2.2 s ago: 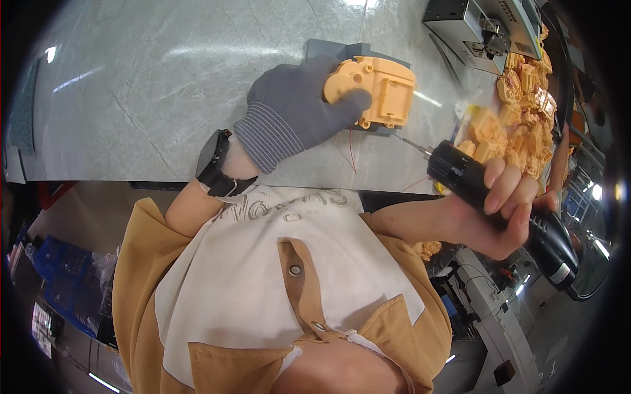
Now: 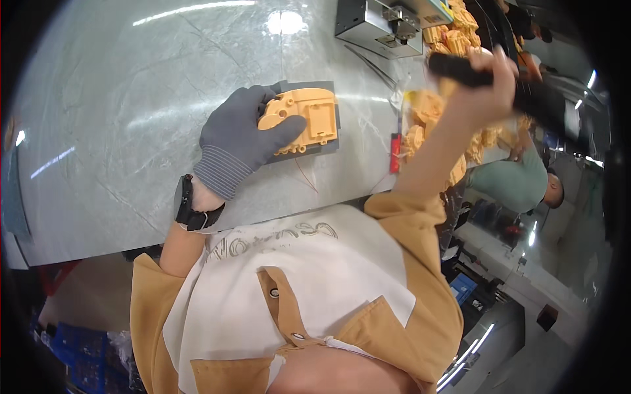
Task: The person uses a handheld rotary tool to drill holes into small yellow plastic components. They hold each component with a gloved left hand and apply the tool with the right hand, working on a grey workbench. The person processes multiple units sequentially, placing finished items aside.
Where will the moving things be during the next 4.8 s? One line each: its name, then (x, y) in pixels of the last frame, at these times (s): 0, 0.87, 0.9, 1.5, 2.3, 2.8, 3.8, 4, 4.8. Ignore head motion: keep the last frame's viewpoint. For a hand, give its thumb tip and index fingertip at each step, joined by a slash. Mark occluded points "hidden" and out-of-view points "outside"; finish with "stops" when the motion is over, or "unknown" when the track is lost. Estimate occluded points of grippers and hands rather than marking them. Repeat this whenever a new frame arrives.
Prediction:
black electric screwdriver: (511, 93) (460, 177) (460, 176) (436, 152) (421, 159) (414, 149) (424, 148) (502, 82) (428, 101)
yellow plastic housing with red wires: (300, 119) (318, 107) (318, 108) (311, 116) (310, 113) (313, 113) (313, 114) (311, 111) (306, 112)
left hand: (298, 124)/(268, 95) (324, 107)/(309, 77) (323, 107)/(309, 77) (315, 90)/(313, 67) (310, 88)/(313, 70) (312, 88)/(320, 75) (306, 92)/(314, 76) (302, 91)/(309, 76) (282, 71)/(295, 62)
right hand: (497, 56)/(520, 56) (431, 155)/(490, 127) (429, 148)/(488, 121) (397, 123)/(447, 106) (396, 145)/(467, 111) (404, 143)/(462, 108) (407, 143)/(470, 98) (480, 47)/(497, 40) (412, 96)/(470, 47)

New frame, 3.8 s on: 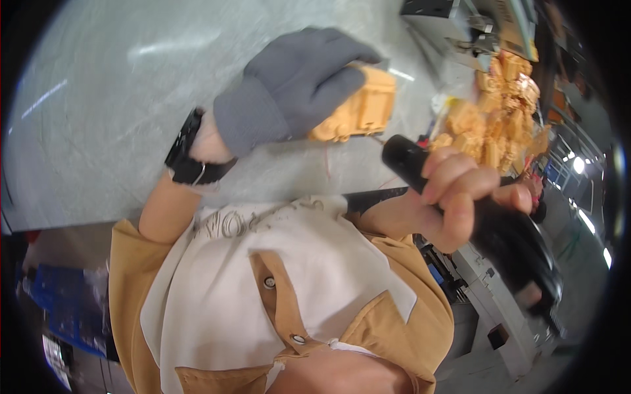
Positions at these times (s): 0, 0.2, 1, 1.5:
black electric screwdriver: (478, 217) (557, 155) (519, 201) (521, 165)
left hand: (356, 76)/(368, 56) (351, 73)/(363, 54) (332, 39)/(348, 30) (323, 28)/(343, 18)
right hand: (465, 203)/(542, 191) (557, 114)/(571, 112) (506, 183)/(581, 176) (486, 124)/(569, 112)

